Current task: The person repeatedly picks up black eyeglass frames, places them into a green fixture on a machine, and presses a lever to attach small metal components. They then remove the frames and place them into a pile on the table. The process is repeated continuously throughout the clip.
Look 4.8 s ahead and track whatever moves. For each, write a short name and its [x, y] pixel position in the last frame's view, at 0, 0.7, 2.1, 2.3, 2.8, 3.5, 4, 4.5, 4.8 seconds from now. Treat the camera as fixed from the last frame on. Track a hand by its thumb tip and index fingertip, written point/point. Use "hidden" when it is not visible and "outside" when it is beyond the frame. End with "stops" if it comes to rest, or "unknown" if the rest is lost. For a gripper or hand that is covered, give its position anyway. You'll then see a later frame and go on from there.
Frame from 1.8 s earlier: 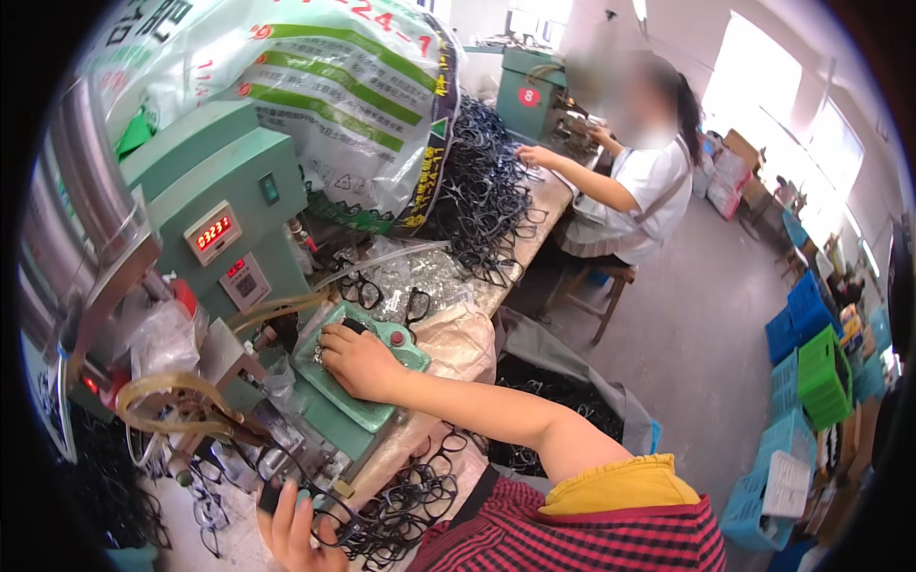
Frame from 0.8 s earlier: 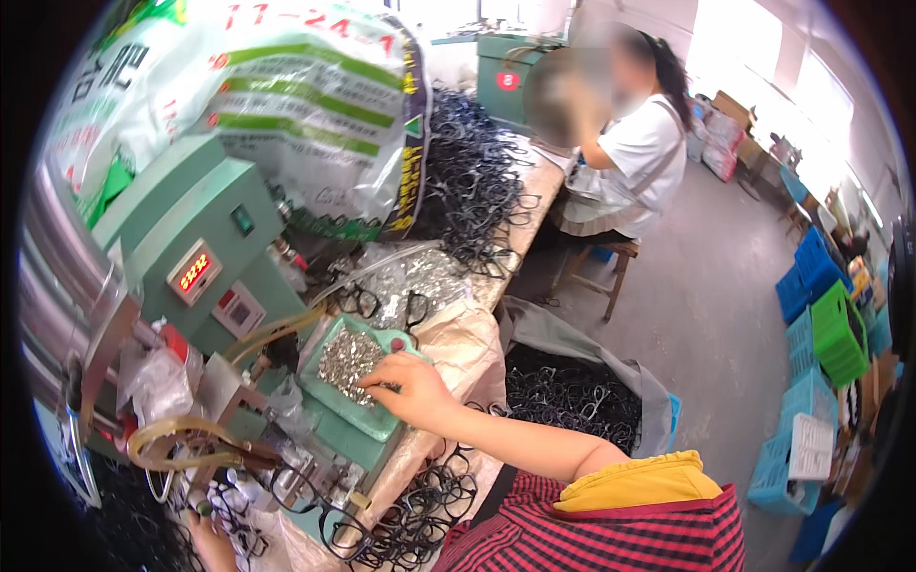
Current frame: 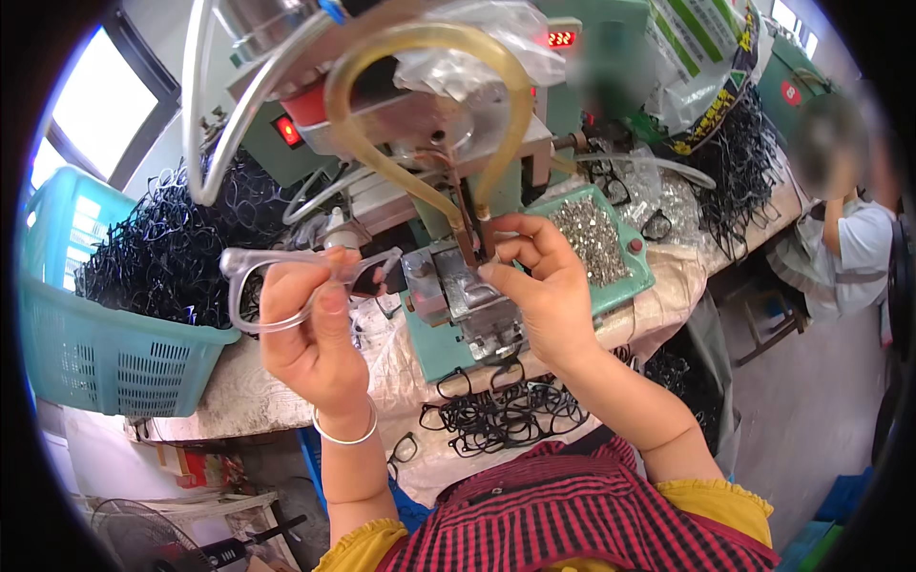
clear eyeglass frame: [308, 279] [501, 358] [503, 354] [503, 354] hidden hidden hidden hidden hidden
clear eyeglass frame: hidden hidden [348, 342] [296, 327] [501, 363] [499, 351] stops
black eyeglass frame: hidden hidden hidden hidden [328, 345] [328, 345] [336, 334] [318, 308] [337, 328]
left hand: [335, 302]/[341, 286] [507, 363]/[513, 349] [321, 331]/[328, 330] [293, 333]/[304, 312] [496, 367]/[501, 351] [423, 400]/[410, 382] [325, 330]/[326, 313] [308, 302]/[319, 292] [329, 331]/[327, 322]
right hand: [487, 277]/[490, 230] [596, 269]/[602, 258] [501, 268]/[505, 239] [492, 270]/[499, 226] [572, 236]/[570, 203] [638, 245]/[639, 240] [619, 257]/[619, 246] [514, 258]/[515, 233] [502, 269]/[511, 228]

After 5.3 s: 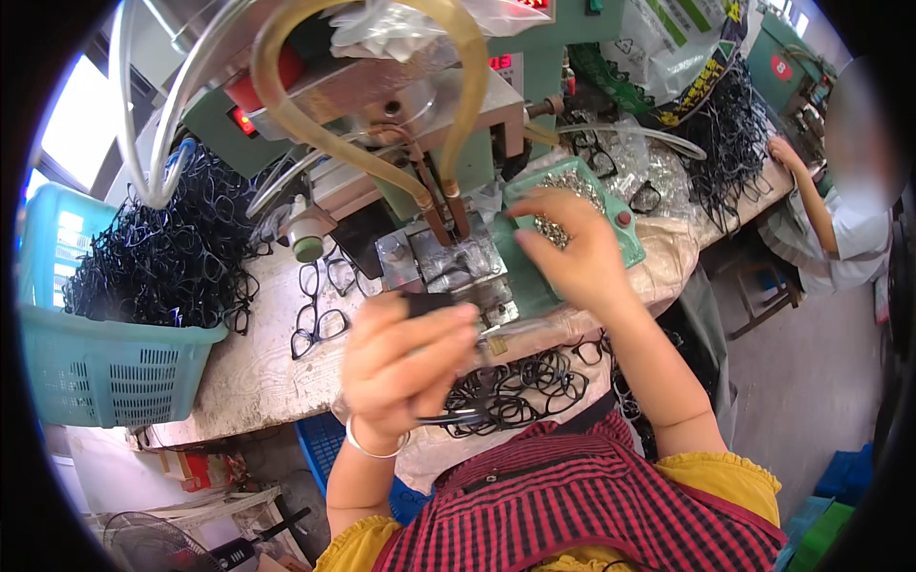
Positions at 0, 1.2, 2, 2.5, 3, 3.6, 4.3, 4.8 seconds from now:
black eyeglass frame: [465, 350] [480, 327] [488, 329] [488, 329] hidden hidden hidden hidden
black eyeglass frame: [319, 332] [319, 332] [319, 332] [316, 289] [265, 318] [480, 336] [486, 332] [486, 332]
black eyeglass frame: [309, 296] [309, 296] [309, 296] [309, 296] [309, 296] [309, 296] [309, 296] [324, 325]
left hand: [463, 344]/[464, 326] [491, 338]/[497, 327] [301, 326]/[298, 323] [321, 301]/[320, 301] [319, 313]/[319, 296] [484, 349]/[497, 335] [305, 294]/[298, 296] [283, 298]/[299, 305]
right hand: [533, 238]/[528, 210] [550, 236]/[553, 219] [607, 232]/[603, 223] [489, 240]/[495, 203] [469, 262]/[473, 201] [536, 208]/[537, 203] [560, 201]/[558, 190] [546, 249]/[541, 236]

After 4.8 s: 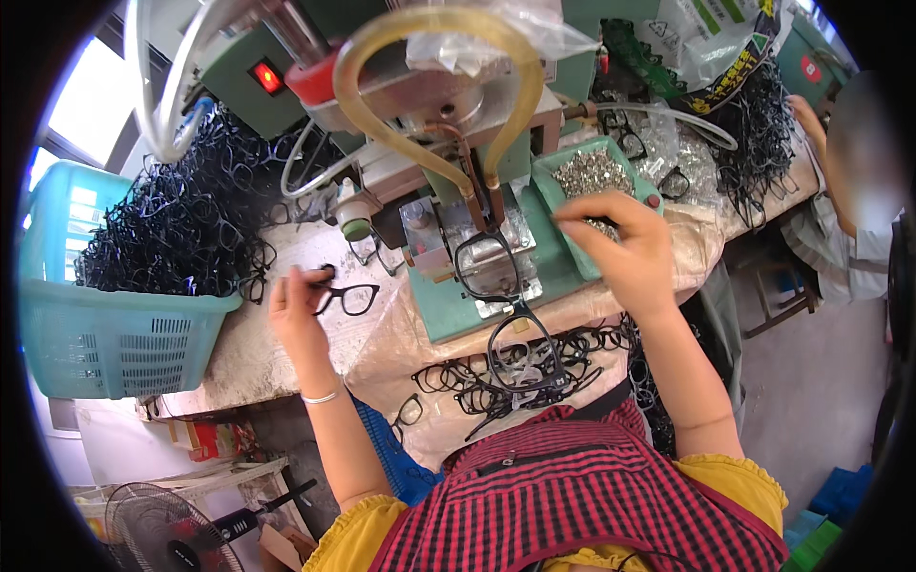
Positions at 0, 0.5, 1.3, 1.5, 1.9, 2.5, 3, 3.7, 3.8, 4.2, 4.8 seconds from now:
black eyeglass frame: [338, 297] [302, 290] [504, 300] [499, 295] [505, 304] [502, 310] [502, 310] hidden hidden hidden hidden
black eyeglass frame: hidden hidden hidden hidden [322, 245] [341, 245] [296, 269] [306, 272] [408, 342] [509, 307] [512, 308]
left hand: [298, 271]/[314, 279] [265, 276]/[305, 288] [586, 363]/[529, 360] [584, 357]/[525, 356] [556, 389]/[508, 359] [332, 243]/[328, 239] [292, 267]/[289, 271] [323, 268]/[334, 245] [439, 318]/[441, 295] [514, 321]/[519, 303] [350, 257]/[346, 246]
right hand: [572, 226]/[567, 213] [496, 218]/[509, 174] [602, 209]/[607, 196] [609, 195]/[613, 189] [593, 187]/[591, 178] [620, 199]/[618, 188] [593, 243]/[593, 235] [501, 228]/[506, 182] [537, 218]/[532, 184] [584, 197]/[589, 188] [602, 175]/[596, 171]

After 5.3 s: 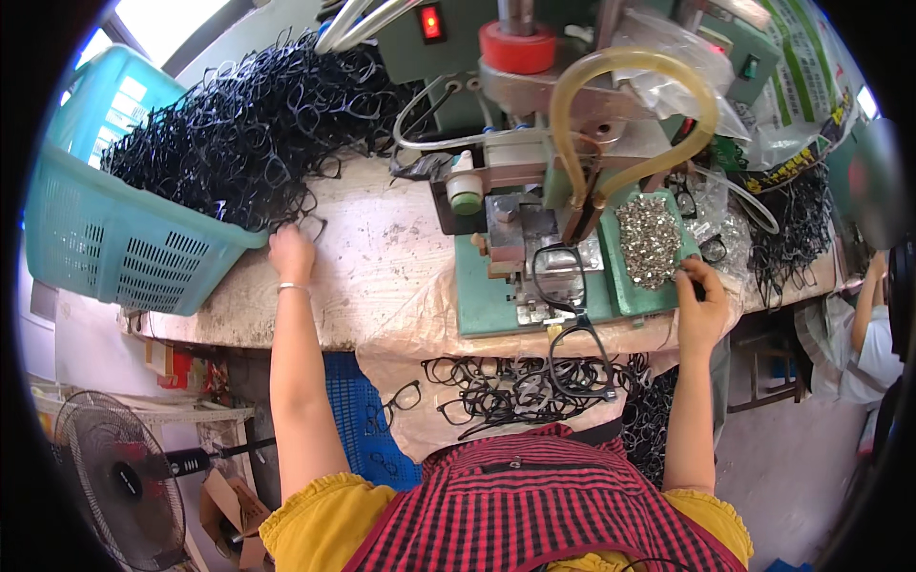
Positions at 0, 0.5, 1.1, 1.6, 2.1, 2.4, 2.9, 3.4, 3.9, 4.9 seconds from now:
black eyeglass frame: [298, 229] [370, 228] [546, 316] [566, 320] [567, 319] [567, 319] [567, 319] hidden hidden hidden
black eyeglass frame: hidden hidden hidden hidden hidden [360, 200] [373, 233] [367, 205] [548, 319] [575, 316]
left hand: [303, 229]/[300, 231] [374, 235]/[374, 238] [548, 311]/[561, 300] [555, 339]/[572, 321] [340, 186]/[332, 183] [362, 196]/[349, 204] [372, 219]/[377, 222] [395, 212]/[412, 191] [564, 334]/[580, 320] [401, 176]/[398, 176]
right hand: [680, 276]/[683, 268] [589, 236]/[606, 205] [621, 256]/[624, 230] [634, 233]/[635, 221] [656, 214]/[656, 204] [686, 271]/[688, 259] [591, 234]/[604, 212] [576, 250]/[594, 200] [664, 245]/[670, 235] [662, 237]/[662, 228]

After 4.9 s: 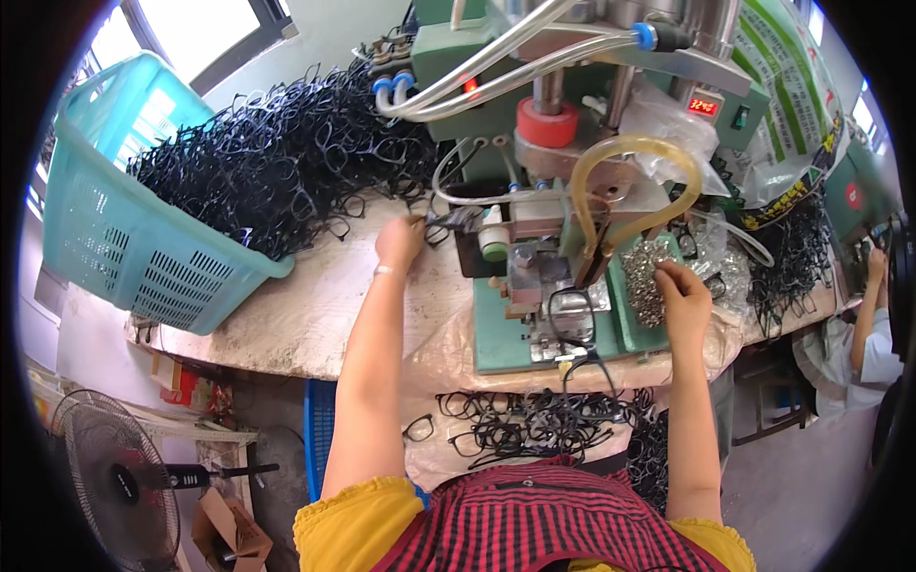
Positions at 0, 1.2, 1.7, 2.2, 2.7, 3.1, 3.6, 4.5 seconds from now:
black eyeglass frame: [426, 226] [429, 314] [547, 365] [561, 357] [561, 357] [561, 357] hidden hidden
black eyeglass frame: [417, 292] [417, 292] [417, 292] [417, 292] [417, 292] [402, 296] [476, 249] [589, 356]
left hand: [419, 221]/[416, 220] [522, 317]/[530, 302] [561, 367]/[586, 358] [526, 467]/[566, 454] [365, 248]/[361, 240] [399, 274]/[395, 277] [470, 257]/[469, 227] [398, 197]/[391, 195]
right hand: [663, 278]/[663, 270] [600, 294]/[605, 254] [640, 288]/[646, 281] [661, 256]/[665, 249] [673, 309]/[673, 298] [592, 282]/[604, 257] [590, 289]/[601, 253] [665, 290]/[665, 282]

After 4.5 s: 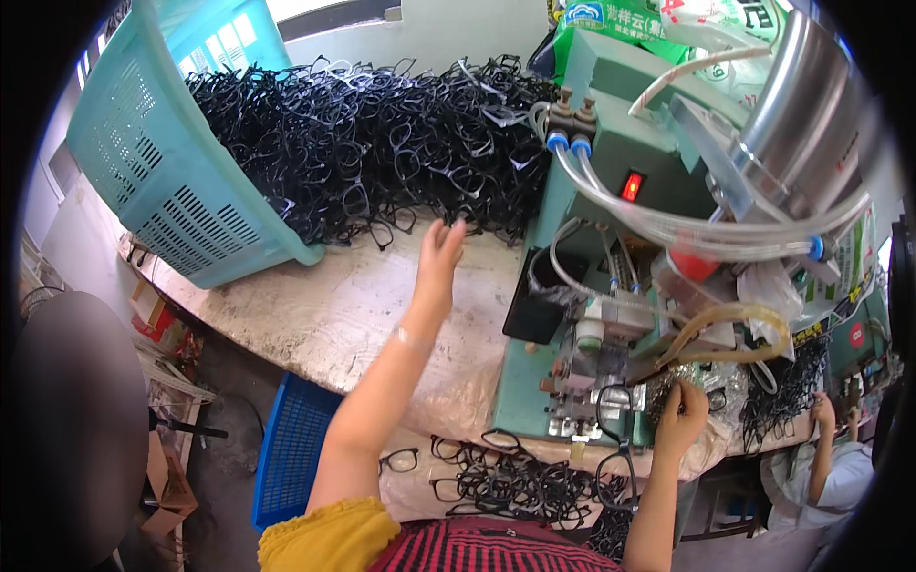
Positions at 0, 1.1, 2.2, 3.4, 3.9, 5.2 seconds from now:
bunch of black eyeglass frames: [422, 193] [418, 291] [484, 327] stops
black eyeglass frame: hidden hidden [525, 382] [588, 420] [592, 423] [595, 440]
left hand: [461, 231]/[448, 224] [408, 230]/[397, 224] [608, 397]/[593, 411] [615, 484]/[622, 481] [621, 491]/[627, 483] [452, 273]/[447, 275]
right hand: [678, 392]/[680, 385] [657, 376]/[673, 358] [618, 382]/[655, 344] [664, 413]/[674, 409] [681, 383]/[684, 379] [647, 384]/[649, 373]

